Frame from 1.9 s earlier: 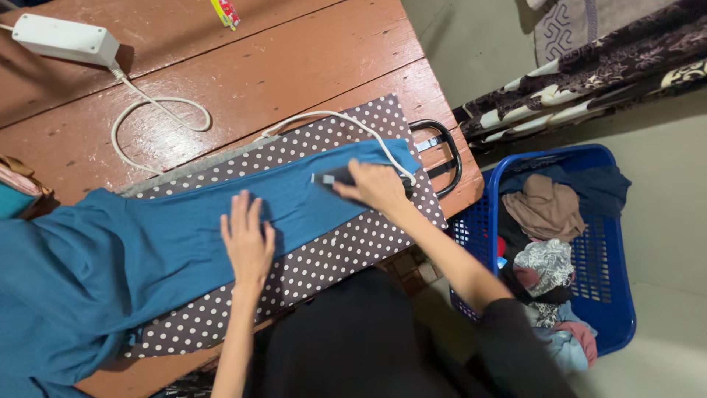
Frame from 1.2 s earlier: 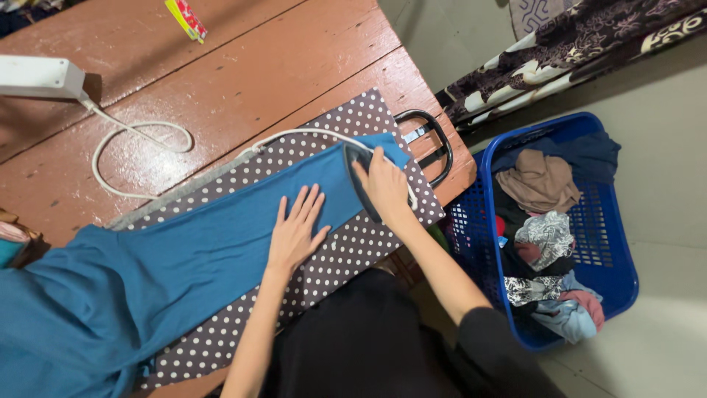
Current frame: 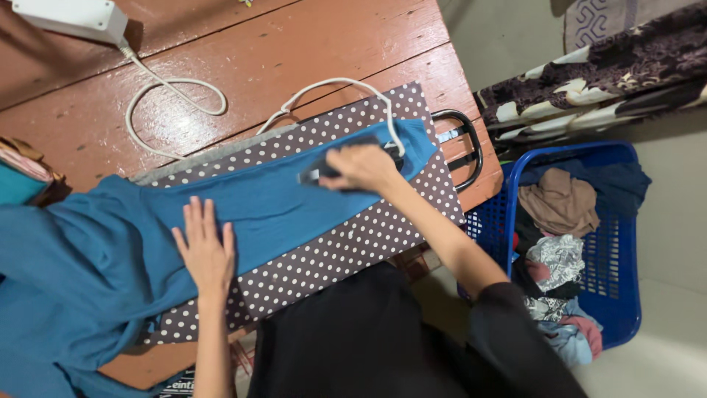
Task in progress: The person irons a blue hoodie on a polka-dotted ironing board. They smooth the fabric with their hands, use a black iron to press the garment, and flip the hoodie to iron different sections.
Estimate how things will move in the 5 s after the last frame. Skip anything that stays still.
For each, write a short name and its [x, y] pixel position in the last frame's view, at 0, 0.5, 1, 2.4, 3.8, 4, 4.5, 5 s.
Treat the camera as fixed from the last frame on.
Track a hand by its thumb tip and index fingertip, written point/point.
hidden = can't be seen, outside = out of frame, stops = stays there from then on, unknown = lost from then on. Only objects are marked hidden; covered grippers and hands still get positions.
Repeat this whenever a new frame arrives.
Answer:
black iron: [348, 168] [334, 185] [328, 215] [297, 210] [256, 234] [216, 247] [243, 248] [188, 272]
blue hoodie with smiley print: [116, 254] [104, 275] [95, 293] [72, 301] [58, 315] [69, 313] [81, 310] [89, 307]
left hand: [228, 224]/[207, 201] [202, 242]/[176, 224] [194, 255]/[167, 239] [192, 256]/[157, 243] [153, 270]/[130, 259] [168, 303]/[166, 317] [164, 312]/[152, 326] [158, 341]/[156, 344]
right hand: [321, 181]/[345, 163] [312, 216]/[330, 195] [315, 249]/[320, 223] [278, 232]/[289, 208] [241, 265]/[250, 236] [195, 281]/[204, 251] [225, 277]/[231, 250] [169, 310]/[175, 282]

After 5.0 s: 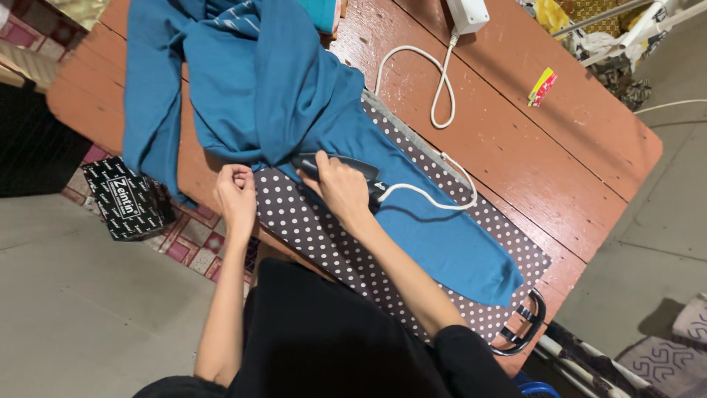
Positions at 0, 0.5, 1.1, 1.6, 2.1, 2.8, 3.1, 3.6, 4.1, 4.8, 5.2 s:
black iron: [338, 175] [353, 180] [359, 174] [375, 161] [391, 217] [436, 256] [454, 213] [449, 213] [499, 271] [426, 212] [541, 247]
blue hoodie with smiley print: [265, 105] [261, 100] [257, 84] [259, 88] [258, 84] [269, 94] [271, 99] [277, 100] [290, 105] [280, 90] [277, 89]
left hand: [250, 172]/[248, 171] [304, 183]/[286, 155] [304, 178]/[301, 150] [317, 183]/[304, 141] [342, 170]/[349, 145] [354, 181]/[358, 148] [352, 180]/[357, 150] [354, 176]/[359, 147] [355, 174]/[363, 148] [349, 169]/[359, 143] [349, 169]/[357, 145]
right hand: [298, 174]/[325, 168] [319, 181]/[346, 171] [325, 167]/[352, 160] [347, 145]/[377, 141] [362, 213]/[388, 198] [402, 255]/[429, 255] [444, 188]/[467, 196] [430, 195]/[452, 200] [482, 244]/[504, 259] [400, 202]/[423, 202] [517, 242]/[543, 236]

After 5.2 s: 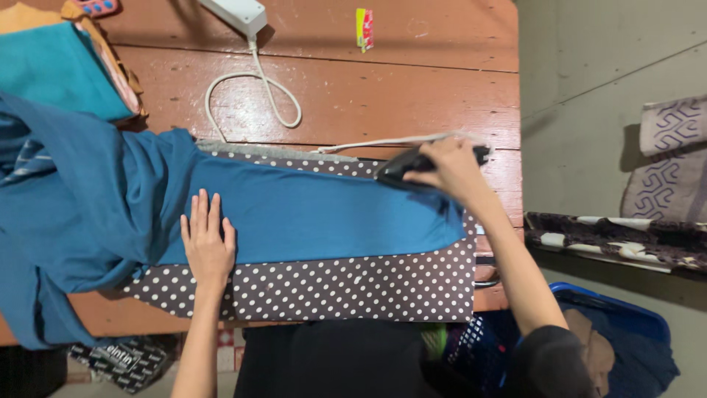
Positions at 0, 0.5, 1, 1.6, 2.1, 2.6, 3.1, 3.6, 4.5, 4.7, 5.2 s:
black iron: [431, 166] [423, 120] [415, 114] stops
blue hoodie with smiley print: [99, 205] [116, 200] [126, 199] [122, 255] [218, 248] [252, 240] [262, 276] [198, 156] [249, 195] [242, 203] [234, 206]
left hand: [226, 220]/[216, 196] [206, 262]/[178, 264] [132, 209]/[132, 203] [261, 313]/[249, 301] [103, 230]/[86, 208] [184, 231]/[170, 227] [97, 310]/[114, 281] [122, 248]/[122, 248] [124, 268]/[111, 266] [107, 295]/[84, 291] [143, 188]/[99, 176]
right hand: [407, 176]/[425, 155] [464, 119]/[455, 120] [362, 227]/[372, 209] [255, 290]/[244, 252] [438, 229]/[417, 212] [292, 280]/[348, 253] [371, 191]/[386, 159] [291, 207]/[304, 180] [403, 273]/[410, 260] [390, 305]/[399, 285] [336, 188]/[354, 178]

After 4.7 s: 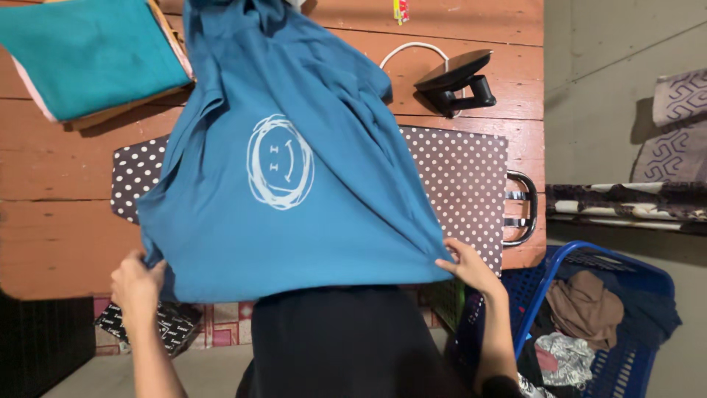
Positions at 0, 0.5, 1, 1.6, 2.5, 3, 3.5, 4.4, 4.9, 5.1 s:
black iron: [455, 85] [455, 85] [455, 85] [455, 85] [455, 85] [455, 85] [455, 85] [454, 84] [417, 182] [407, 193]
blue hoodie with smiley print: [289, 171] [284, 173] [301, 174] [296, 160] [295, 144] [295, 150] [297, 142] [304, 144] stops
left hand: [166, 260]/[144, 256] [203, 154]/[165, 141] [185, 161]/[170, 173] [167, 98]/[154, 96] [252, 155]/[235, 123] [208, 109]/[166, 110] [203, 58]/[184, 39] [261, 187]/[250, 161] stops
right hand: [435, 263]/[441, 246] [383, 154]/[397, 145] [431, 209]/[441, 202] [462, 142]/[462, 149] [385, 156]/[397, 130] [415, 160]/[428, 136] [425, 176]/[442, 153] [465, 92]/[474, 91] [407, 204]/[411, 187] [392, 206]/[402, 185]

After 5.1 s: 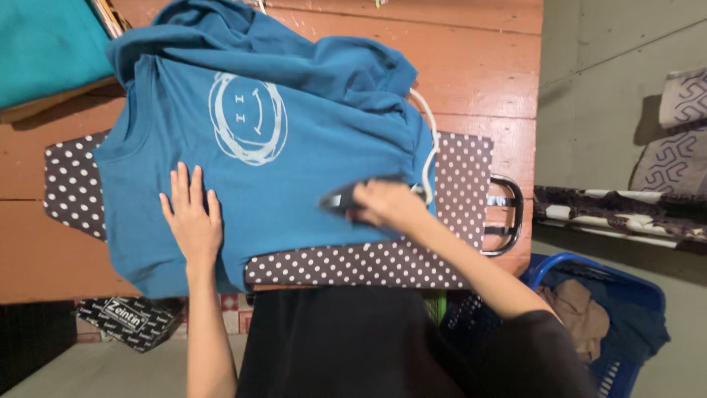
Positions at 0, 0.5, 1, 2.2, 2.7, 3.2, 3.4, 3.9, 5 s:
black iron: [368, 200] [361, 206] [358, 199] [300, 174] [301, 211] [281, 221] [252, 227] [223, 233] [258, 181]
blue hoodie with smiley print: [256, 144] [253, 144] [254, 138] [244, 147] [239, 142] [242, 141] [241, 143] [240, 142] [225, 149]
left hand: [211, 191]/[196, 166] [210, 191]/[194, 166] [212, 190]/[197, 165] [194, 195]/[173, 169] [151, 213]/[111, 197] [132, 229]/[112, 236] [128, 229]/[116, 239] [126, 240]/[125, 244] [205, 205]/[161, 182]
right hand: [350, 214]/[362, 191] [338, 239]/[347, 213] [327, 214]/[346, 196] [281, 193]/[295, 173] [295, 234]/[296, 215] [271, 251]/[282, 224] [236, 253]/[242, 226] [206, 255]/[213, 228] [248, 196]/[264, 171]

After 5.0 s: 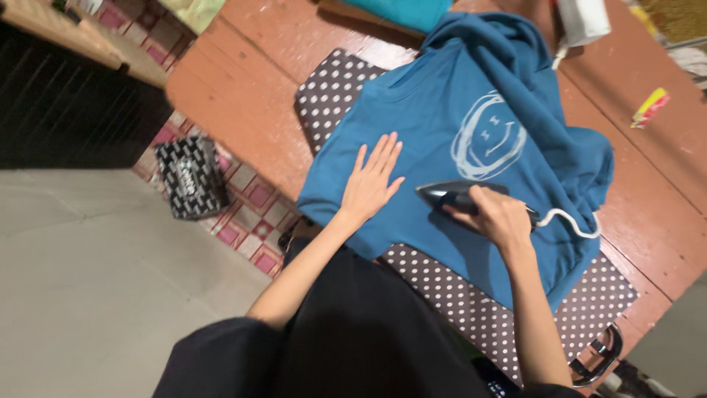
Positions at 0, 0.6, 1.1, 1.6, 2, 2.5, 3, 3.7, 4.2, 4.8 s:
black iron: [472, 202] [484, 199] [459, 199] [433, 182] [428, 136] [399, 125] [373, 138] [402, 171] [522, 274] [612, 330]
left hand: [402, 180]/[397, 143] [397, 178]/[394, 142] [372, 144]/[365, 113] [344, 129]/[339, 111] [336, 133]/[325, 133] [319, 149]/[312, 144] [299, 153]/[294, 147] [338, 125]/[333, 110] [381, 157]/[377, 122] [379, 159]/[374, 123]
right hand: [448, 204]/[478, 198] [456, 204]/[484, 197] [431, 211]/[453, 198] [398, 194]/[419, 179] [400, 122]/[425, 118] [371, 114]/[397, 105] [339, 133]/[362, 120] [370, 169]/[393, 157] [515, 250]/[538, 267] [640, 317]/[646, 338]

